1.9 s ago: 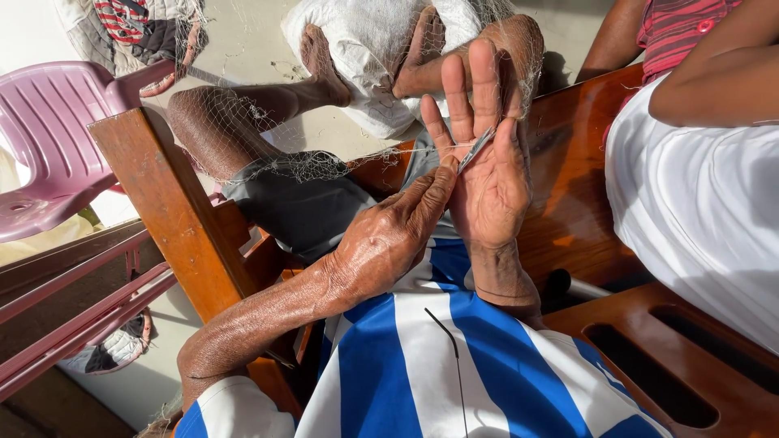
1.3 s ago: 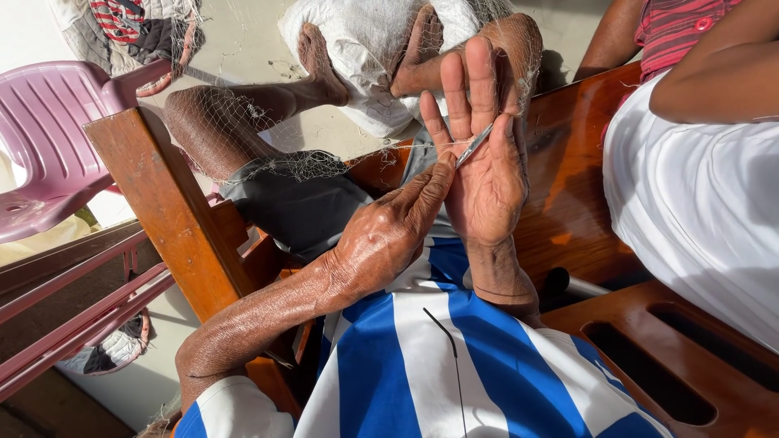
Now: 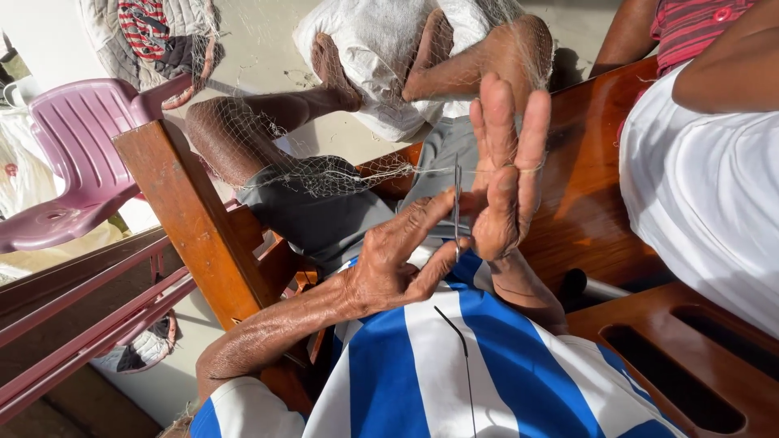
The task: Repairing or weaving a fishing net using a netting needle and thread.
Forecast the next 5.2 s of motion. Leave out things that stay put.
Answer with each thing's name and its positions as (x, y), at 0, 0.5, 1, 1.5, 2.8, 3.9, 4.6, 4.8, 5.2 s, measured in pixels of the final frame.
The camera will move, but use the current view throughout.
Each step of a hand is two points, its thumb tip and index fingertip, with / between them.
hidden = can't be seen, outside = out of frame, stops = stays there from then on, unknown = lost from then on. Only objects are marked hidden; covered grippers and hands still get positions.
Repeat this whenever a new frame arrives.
small metal scissors: (456, 209) (405, 131) (403, 147) (438, 157) (491, 247) (494, 233) (489, 247) (478, 232) (440, 191)
white mesh fishing net: (371, 122) (361, 112) (368, 117) (380, 117) (420, 130) (409, 128) (407, 127) (405, 115) (383, 100)
left hand: (458, 247)/(447, 193) (426, 172)/(390, 105) (422, 187)/(394, 162) (460, 196)/(433, 171) (466, 292)/(504, 242) (474, 281)/(514, 237) (465, 278)/(502, 241) (458, 270)/(489, 232) (444, 232)/(448, 179)
right hand: (512, 172)/(540, 100) (474, 195)/(482, 132) (522, 182)/(524, 131) (538, 172)/(531, 153) (561, 173)/(557, 170) (563, 172)/(564, 162) (562, 166)/(557, 159) (567, 154)/(556, 145) (556, 162)/(547, 117)

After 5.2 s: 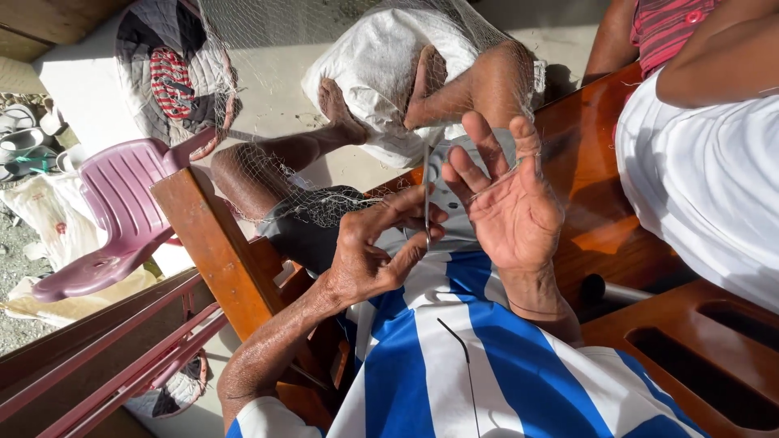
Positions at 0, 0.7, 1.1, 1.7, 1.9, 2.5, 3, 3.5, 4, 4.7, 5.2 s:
small metal scissors: (426, 198) (440, 203) (434, 198) (446, 184) (436, 176) (443, 201) (459, 219) (446, 232) (449, 228) (445, 242) (454, 244)
white mesh fishing net: (371, 128) (383, 103) (387, 92) (412, 90) (410, 90) (419, 101) (420, 111) (408, 148) (412, 144) (403, 160) (404, 150)
left hand: (434, 234)/(432, 187) (441, 235)/(444, 196) (435, 229)/(437, 192) (452, 208)/(450, 172) (444, 208)/(439, 172) (441, 228)/(446, 196) (466, 251)/(465, 202) (447, 259)/(460, 233) (456, 258)/(454, 218) (449, 270)/(445, 234) (455, 274)/(456, 233)
right hand: (529, 163)/(516, 126) (430, 115)/(442, 112) (436, 92)/(450, 90) (478, 115)/(485, 103) (464, 119)/(464, 106) (496, 133)/(495, 114) (556, 169)/(538, 146) (512, 203)/(496, 176) (516, 193)/(520, 202) (481, 204)/(473, 204) (487, 203)/(478, 215)

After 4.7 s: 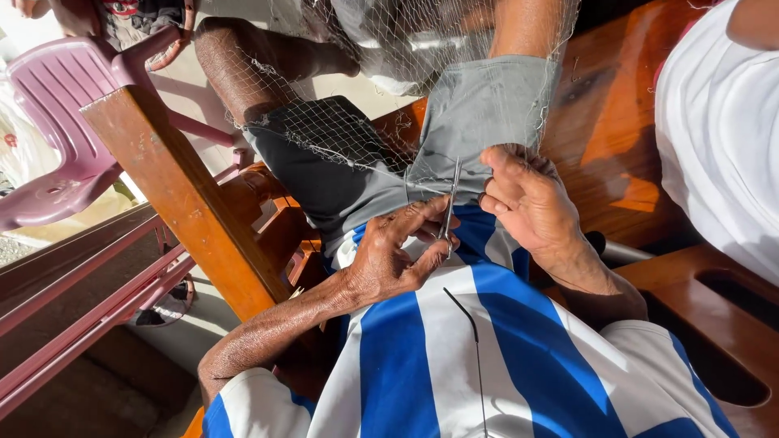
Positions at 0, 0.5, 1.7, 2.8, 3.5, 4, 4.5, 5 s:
small metal scissors: (452, 207) (464, 214) (477, 217) (439, 177) (450, 210) (441, 189) stops
left hand: (453, 240)/(453, 198) (461, 249)/(469, 201) (470, 267)/(496, 213) (447, 228)/(453, 174) (451, 244)/(453, 197) (432, 221)/(440, 187) (431, 223)/(439, 185) (427, 228)/(441, 190)
right hand: (497, 160)/(487, 158) (510, 166)/(496, 179) (516, 160)/(514, 181) (499, 165)/(490, 185) (479, 168)/(461, 169) (467, 178)/(459, 172) stops

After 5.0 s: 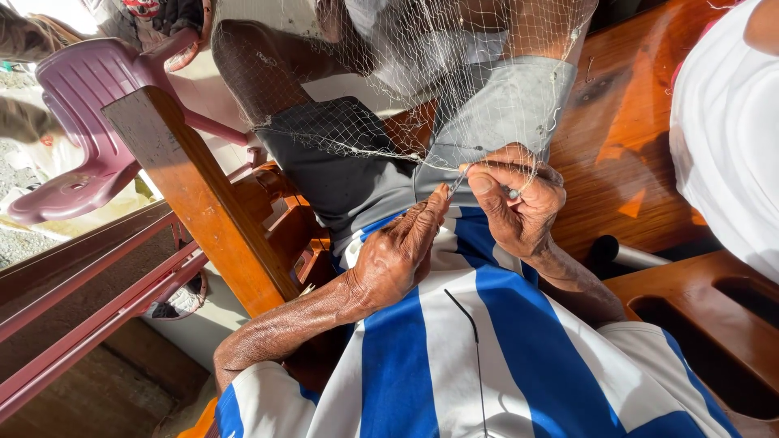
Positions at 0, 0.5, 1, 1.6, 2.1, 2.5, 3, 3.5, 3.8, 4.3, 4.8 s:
small metal scissors: (450, 190) (450, 198) (432, 198) (411, 142) (431, 133) (429, 130) (443, 220) (454, 209) (456, 207) (459, 209) (413, 174)
white mesh fishing net: (420, 91) (426, 90) (420, 98) (408, 102) (398, 100) (393, 95) (412, 104) (410, 104) (407, 104) (403, 103) (408, 96)
left hand: (435, 227)/(450, 189) (451, 226)/(454, 182) (440, 226)/(434, 182) (434, 179)/(420, 131) (447, 178)/(428, 113) (442, 185)/(422, 116) (439, 234)/(447, 205) (430, 231)/(450, 199) (420, 229)/(450, 197) (421, 233)/(448, 203) (429, 213)/(422, 156)
right hand: (474, 176)/(469, 171) (487, 175)/(471, 169) (492, 165)/(473, 167) (478, 181)/(471, 183) (479, 188)/(476, 181) (490, 189)/(477, 188) (505, 200)/(497, 202) (503, 197)/(491, 200) (500, 195)/(490, 197) (501, 200)/(491, 199) (482, 190)/(473, 191)

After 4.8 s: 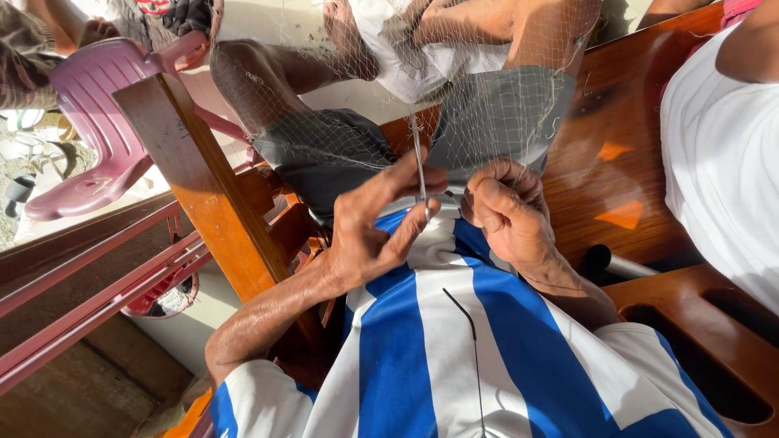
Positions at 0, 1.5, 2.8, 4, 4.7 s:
small metal scissors: (420, 167) (406, 85) (440, 219) (448, 199) (455, 189)
left hand: (434, 206)/(431, 149) (431, 134)/(418, 93) (435, 238)/(445, 207) (434, 228)/(444, 193) (431, 229)/(444, 187)
right hand: (484, 189)/(475, 189) (474, 187)/(459, 164) (481, 196)/(493, 155) (475, 185)/(493, 158) (471, 177)/(493, 152)

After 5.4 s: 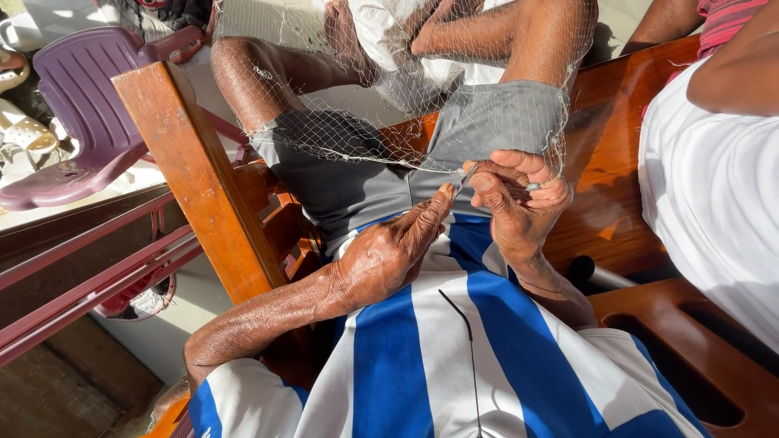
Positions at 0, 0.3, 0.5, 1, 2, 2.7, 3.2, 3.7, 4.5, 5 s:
small metal scissors: (459, 186) (458, 188) (445, 208) (440, 142) (452, 59) (458, 213) (476, 209) (480, 204) (469, 186) (437, 165)
white mesh fishing net: (414, 97) (413, 98) (418, 98) (425, 85) (410, 86) (412, 97) (413, 99) (421, 98) stops
left hand: (430, 235)/(452, 186) (429, 235)/(447, 188) (439, 225)/(456, 178) (453, 185)/(449, 124) (474, 107)/(461, 63) (447, 216)/(462, 187) (450, 213)/(476, 189) (447, 211)/(477, 186) (435, 196)/(466, 169) (435, 194)/(447, 150)
right hand: (476, 174)/(494, 152) (477, 176)/(494, 152) (512, 169)/(512, 134) (565, 155)/(545, 102) (542, 163)/(526, 148) (531, 174)/(516, 167) (518, 193)/(502, 191) (513, 187)/(498, 184) (510, 172)/(497, 161) (540, 158)/(506, 142)

